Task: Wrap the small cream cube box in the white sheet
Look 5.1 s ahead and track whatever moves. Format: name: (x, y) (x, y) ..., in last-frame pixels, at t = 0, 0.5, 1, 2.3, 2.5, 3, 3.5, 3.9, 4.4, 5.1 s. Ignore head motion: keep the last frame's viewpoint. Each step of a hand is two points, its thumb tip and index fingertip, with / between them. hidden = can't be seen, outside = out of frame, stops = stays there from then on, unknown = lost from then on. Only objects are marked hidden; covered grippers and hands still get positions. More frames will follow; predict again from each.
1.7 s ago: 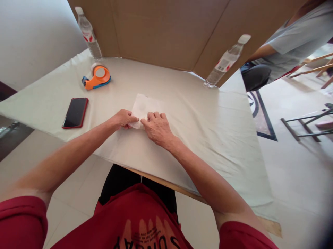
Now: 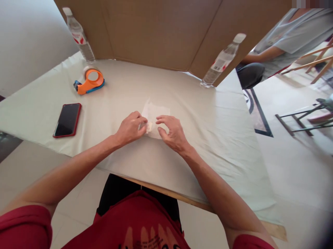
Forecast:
white bubble wrap sheet: (155, 119) (156, 122) (155, 122) (153, 122) (153, 121) (154, 120) (150, 115) (150, 112) (151, 119) (151, 117)
left hand: (144, 125)/(147, 124) (144, 127)/(151, 120) (146, 128)/(150, 121) (146, 127)/(151, 121) (147, 127)/(150, 121) (146, 126)/(148, 124) (147, 127)/(149, 125) (147, 127)/(148, 120) (147, 127)/(149, 120) (147, 127)/(154, 123)
right hand: (161, 128)/(156, 124) (168, 128)/(171, 124) (168, 127)/(173, 122) (161, 127)/(166, 131) (159, 128)/(164, 128) (156, 125)/(161, 117) (148, 122)/(153, 113) (148, 133)/(145, 112) (159, 122)/(157, 116) (159, 115)/(159, 112)

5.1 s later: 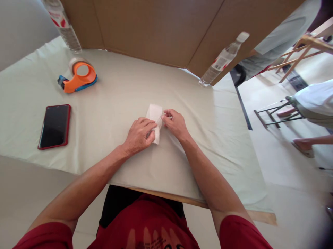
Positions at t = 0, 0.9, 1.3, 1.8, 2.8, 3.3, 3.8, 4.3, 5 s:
white bubble wrap sheet: (155, 119) (153, 117) (154, 117) (153, 123) (151, 136) (150, 134) (150, 136) (152, 132) (153, 130)
left hand: (152, 131)/(158, 126) (152, 131)/(158, 127) (151, 130)/(156, 125) (152, 130)/(144, 111) (148, 134)/(149, 130) (146, 137)/(151, 127) (148, 131)/(145, 132) (150, 139)/(146, 135) (151, 137)/(146, 125)
right hand: (162, 116)/(161, 113) (154, 112)/(155, 112) (152, 110)/(154, 110) (153, 117)/(154, 118) (149, 144)/(148, 134) (153, 139)/(148, 132) (153, 135)/(151, 130) (153, 136)/(151, 125) (153, 135)/(162, 115)

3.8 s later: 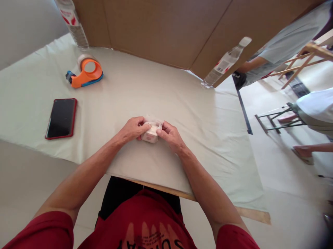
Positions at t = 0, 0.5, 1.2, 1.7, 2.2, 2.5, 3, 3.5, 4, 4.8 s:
small cream cube box: (151, 134) (154, 129) (155, 128) (155, 128) (154, 128) stops
left hand: (150, 127)/(147, 128) (152, 135)/(148, 131) (153, 133)/(149, 122) (153, 134)/(149, 126) (154, 134)/(153, 123) (154, 134)/(154, 125) (152, 137)/(155, 123) (153, 136)/(153, 127) (155, 135)/(155, 120) (157, 134)/(154, 112)
right hand: (155, 130)/(153, 126) (155, 132)/(153, 122) (155, 131)/(164, 112) (155, 133)/(158, 121) (155, 133)/(159, 119) (154, 134)/(156, 122) (154, 135)/(151, 127) (155, 132)/(155, 122) (155, 130)/(157, 122) (162, 122)/(161, 117)

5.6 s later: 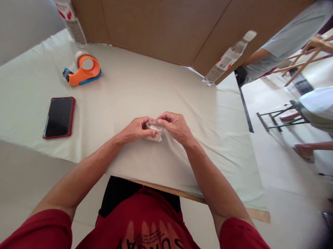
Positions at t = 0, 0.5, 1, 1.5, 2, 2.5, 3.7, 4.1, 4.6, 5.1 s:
left hand: (156, 134)/(157, 126) (156, 131)/(157, 128) (155, 130)/(157, 127) (154, 128)/(155, 126) (152, 127)/(153, 125) (151, 122)/(149, 116) (152, 129)/(151, 115) (153, 129)/(152, 116) (155, 134)/(155, 115) (153, 136)/(159, 117)
right hand: (157, 120)/(157, 124) (158, 126)/(155, 130) (155, 129)/(153, 130) (157, 128)/(155, 124) (152, 137)/(155, 117) (160, 130)/(162, 113) (150, 138)/(158, 114) (150, 136)/(152, 124) (157, 134)/(159, 119) (162, 131)/(157, 125)

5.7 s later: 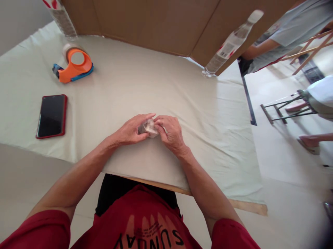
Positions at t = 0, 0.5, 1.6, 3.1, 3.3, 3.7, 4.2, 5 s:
white bubble wrap sheet: (150, 127) (152, 125) (155, 114) (151, 117) (152, 117) (151, 114) (151, 115) (151, 127)
left hand: (147, 134)/(156, 114) (148, 133)/(151, 109) (150, 126)/(150, 112) (129, 114)/(128, 115) (132, 112)/(131, 112) (130, 112)/(128, 115) (135, 119)/(139, 108) unknown
right hand: (156, 125)/(152, 126) (159, 120)/(160, 113) (159, 119)/(158, 117) (170, 121)/(172, 125) (168, 119)/(172, 127) (170, 119)/(173, 125) (171, 118)/(173, 122) (164, 140)/(166, 148)

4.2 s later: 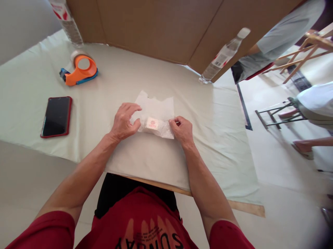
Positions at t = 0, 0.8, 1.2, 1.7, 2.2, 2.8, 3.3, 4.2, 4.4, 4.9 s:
white bubble wrap sheet: (152, 117) (152, 128) (153, 126) (153, 126) (153, 126) (151, 126) (150, 128) (153, 127) (153, 124) (152, 123)
small cream cube box: (152, 124) (152, 124) (153, 124) (193, 133) (198, 136) stops
right hand: (171, 121)/(172, 124) (164, 140)/(166, 148) (153, 131)/(153, 119) (188, 135)/(191, 124) (159, 130)/(157, 118) (156, 124)/(160, 114) (162, 123)/(163, 114) stops

